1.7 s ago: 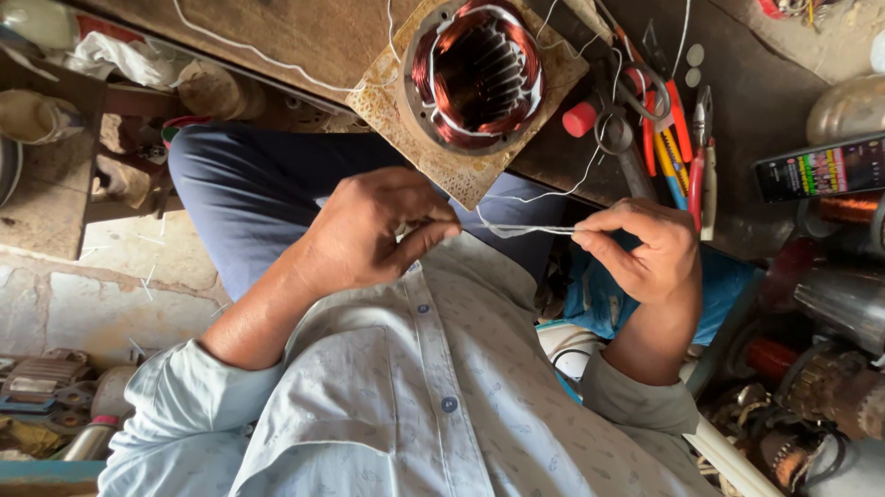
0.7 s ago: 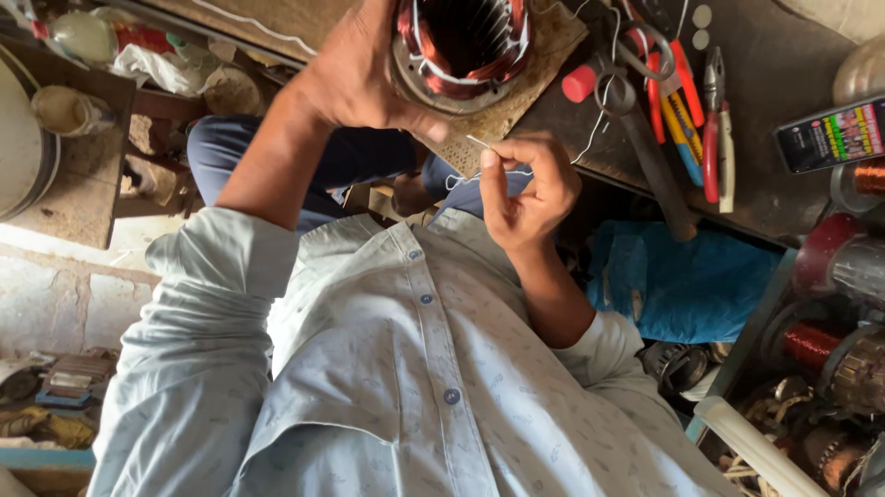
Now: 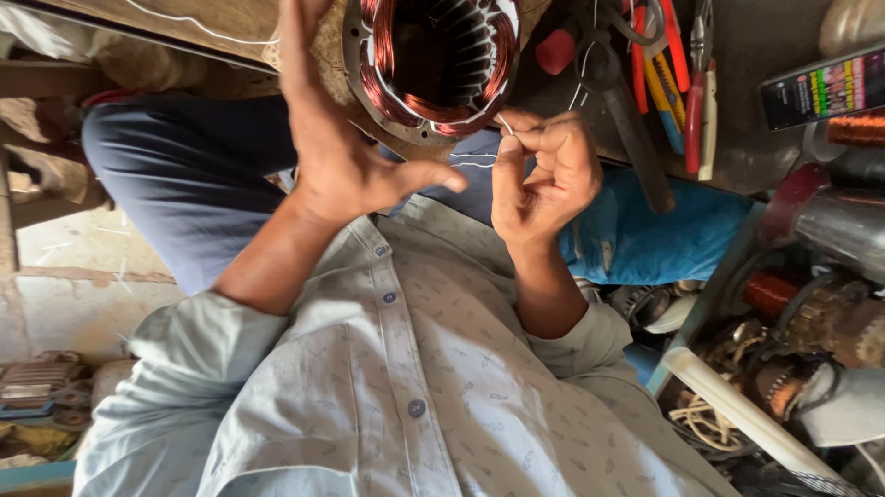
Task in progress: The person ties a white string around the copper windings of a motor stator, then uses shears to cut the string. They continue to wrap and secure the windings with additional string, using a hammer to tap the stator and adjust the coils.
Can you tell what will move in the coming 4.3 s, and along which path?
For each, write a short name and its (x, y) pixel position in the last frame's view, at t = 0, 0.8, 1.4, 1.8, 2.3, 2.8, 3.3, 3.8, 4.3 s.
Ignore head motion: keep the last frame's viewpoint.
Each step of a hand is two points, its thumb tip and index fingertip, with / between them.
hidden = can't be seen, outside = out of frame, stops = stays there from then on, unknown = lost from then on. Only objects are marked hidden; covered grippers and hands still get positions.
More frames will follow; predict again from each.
motor stator with copper windings: (431, 62) (423, 34) stops
white binding string: (498, 141) (474, 78) outside outside outside outside outside outside outside
left hand: (452, 187)/outside (340, 120)/outside (331, 97)/outside (334, 87)/outside (327, 94)/outside unknown
right hand: (508, 137)/(522, 140) (516, 136)/(535, 138) (535, 152)/(549, 147) (547, 163)/(558, 148) (555, 142)/(565, 115) outside (523, 59)/(505, 36) (504, 31)/(474, 23) (528, 21)/(492, 28)

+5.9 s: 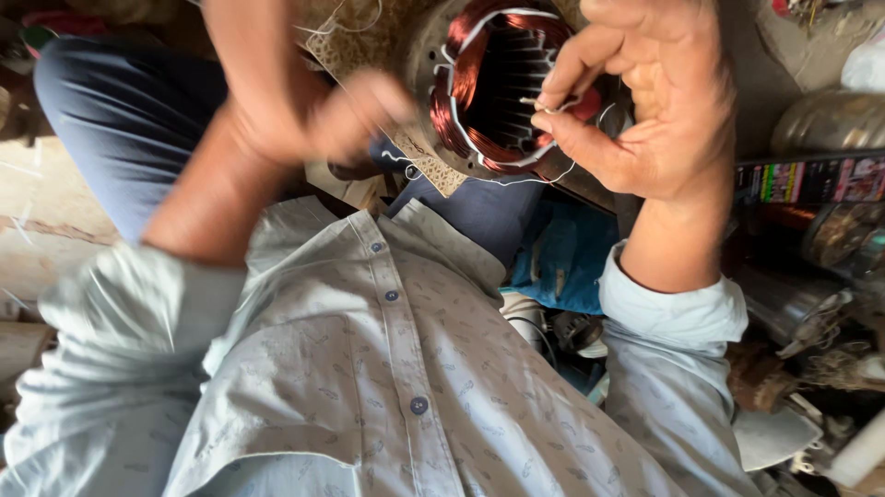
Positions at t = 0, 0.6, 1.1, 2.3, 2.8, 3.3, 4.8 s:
motor stator with copper windings: (495, 86) (495, 86) (495, 86) (495, 86) (495, 86) (495, 86) (498, 54)
white binding string: (553, 138) (563, 196) (486, 203) (556, 241) (529, 140) outside (631, 293)
right hand: (552, 124)/(617, 24) (508, 188)/(561, 148) (467, 220)/(488, 216) (456, 232)/(437, 233) (597, 128)/(595, 122) (620, 64)/(650, 42) (630, 294)/(657, 267)

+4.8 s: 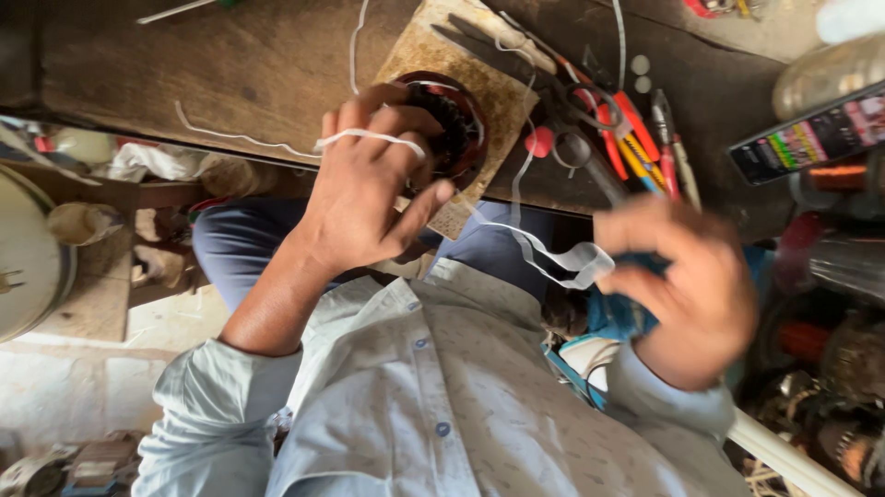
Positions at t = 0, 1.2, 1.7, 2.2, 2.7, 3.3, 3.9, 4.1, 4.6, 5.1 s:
motor stator with copper windings: (434, 127) (429, 135) (429, 133) (433, 132) (435, 132) (443, 148) (442, 158) stops
white binding string: (532, 246) (359, 123) (356, 119) (354, 120) (419, 175) (424, 169) (430, 169) (433, 170) stops
large metal shears: (548, 86) (738, 46) (846, 72) (792, 62) (566, 143) (573, 155) (574, 151) (578, 147) (573, 150) (571, 156)
left hand: (442, 190)/(414, 174) (453, 186)/(394, 141) (453, 186)/(389, 148) (450, 187)/(392, 145) (407, 169)/(400, 160) (402, 170)/(412, 152) (393, 174)/(409, 179) (390, 165)/(394, 190) (392, 168)/(399, 187) (399, 175)/(407, 179)
right hand: (599, 269)/(607, 238) (730, 98)/(774, 73) (800, 82)/(856, 53) (736, 125)/(794, 98) (601, 172)/(652, 132) (622, 179)/(677, 148) (628, 175)/(667, 150) (630, 163)/(675, 148) (631, 171)/(675, 150) (623, 178)/(669, 157)

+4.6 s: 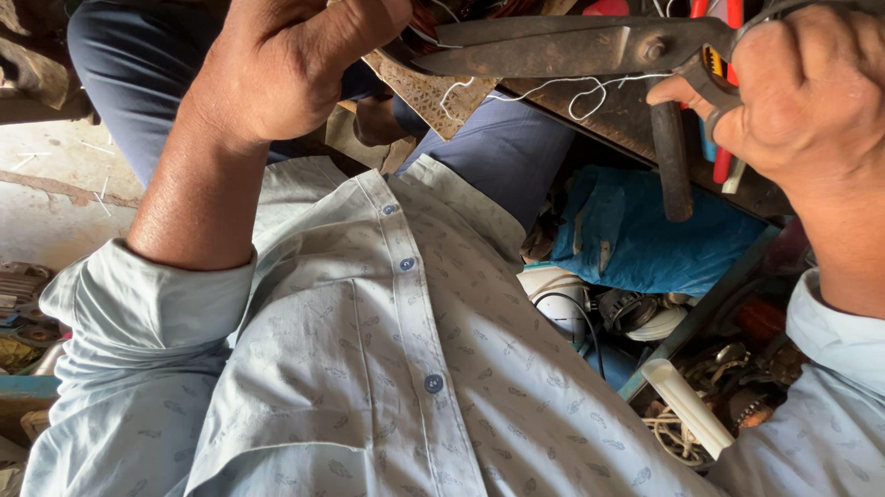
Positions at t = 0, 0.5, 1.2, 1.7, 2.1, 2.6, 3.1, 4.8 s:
motor stator with copper windings: (456, 11) (460, 16) (454, 6) (457, 0) (447, 10) outside stops
white binding string: (442, 22) (442, 35) (434, 13) (433, 19) (439, 26) outside outside (542, 97)
large metal shears: (644, 48) (638, 56) (611, 81) (615, 76) (630, 81) (819, 12) hidden (816, 10)
left hand: outside/(384, 38) (389, 15)/(400, 28) (384, 8)/outside (379, 8)/outside outside outside (473, 85)/(478, 48) (475, 100)/(493, 78)
right hand: (702, 101)/(779, 87) (688, 108)/(765, 94) (679, 123)/(750, 138) (689, 114)/(742, 129) (644, 122)/(740, 129) (741, 42)/(760, 70) outside (721, 153)/(730, 166)

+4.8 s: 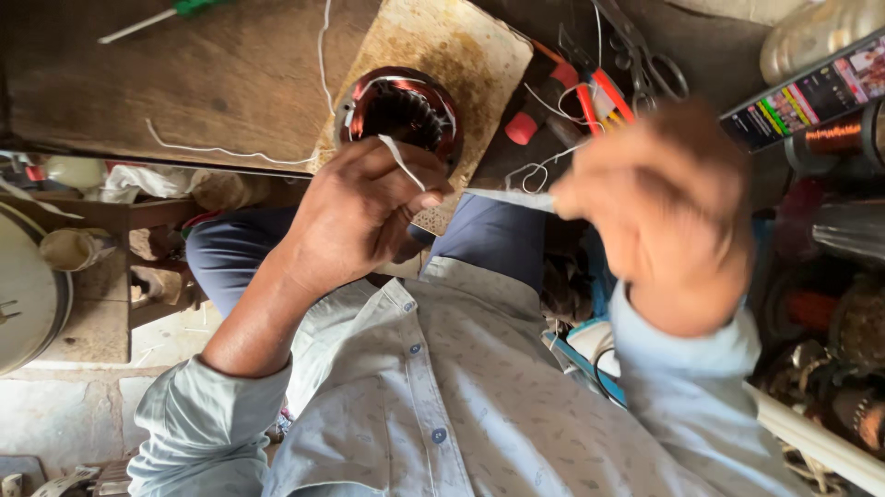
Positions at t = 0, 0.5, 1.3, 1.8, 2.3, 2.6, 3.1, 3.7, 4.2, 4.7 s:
white binding string: (463, 191) (457, 92) (428, 132) (421, 181) (416, 178) (417, 184) (427, 179) (428, 180) (431, 181) (441, 180)
left hand: (432, 204)/(436, 189) (434, 182)/(424, 174) (425, 197)/(422, 183) (387, 151)/(372, 147) (399, 172)/(402, 144) (401, 180)/(399, 164) (412, 178)/(406, 165) (414, 177)/(404, 168) (396, 186)/(401, 171) (428, 191)/(435, 180)
right hand: (573, 186)/(579, 191) (499, 34)/(491, 40) (424, 187)/(439, 162) (437, 215)/(454, 203) (412, 211)/(425, 190) (675, 138)/(721, 103) (725, 135)/(788, 108) (409, 203)/(416, 196) (436, 187)/(448, 187) (445, 179)/(456, 174)

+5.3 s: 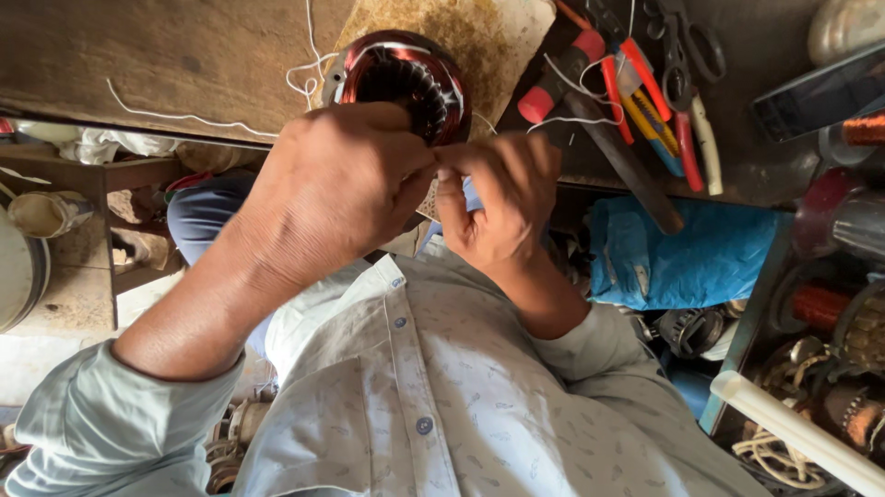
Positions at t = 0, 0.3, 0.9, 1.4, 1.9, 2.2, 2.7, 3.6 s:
white binding string: (437, 157) (439, 169) (423, 169) (424, 168) (418, 168) (416, 160) (434, 165) (435, 168)
left hand: (427, 173)/(414, 165) (421, 172)/(424, 160) (403, 151)/(384, 156) (424, 164)/(380, 172) (412, 142)/(367, 157) (404, 141)/(363, 155) (425, 136)/(395, 139) (424, 134)/(413, 121)
right hand: (447, 168)/(448, 154) (429, 188)/(453, 167) (441, 205)/(442, 197) (426, 189)/(433, 182) (435, 193)/(436, 188) (430, 186)/(432, 181) (458, 170)/(461, 165) (454, 153)/(468, 153)

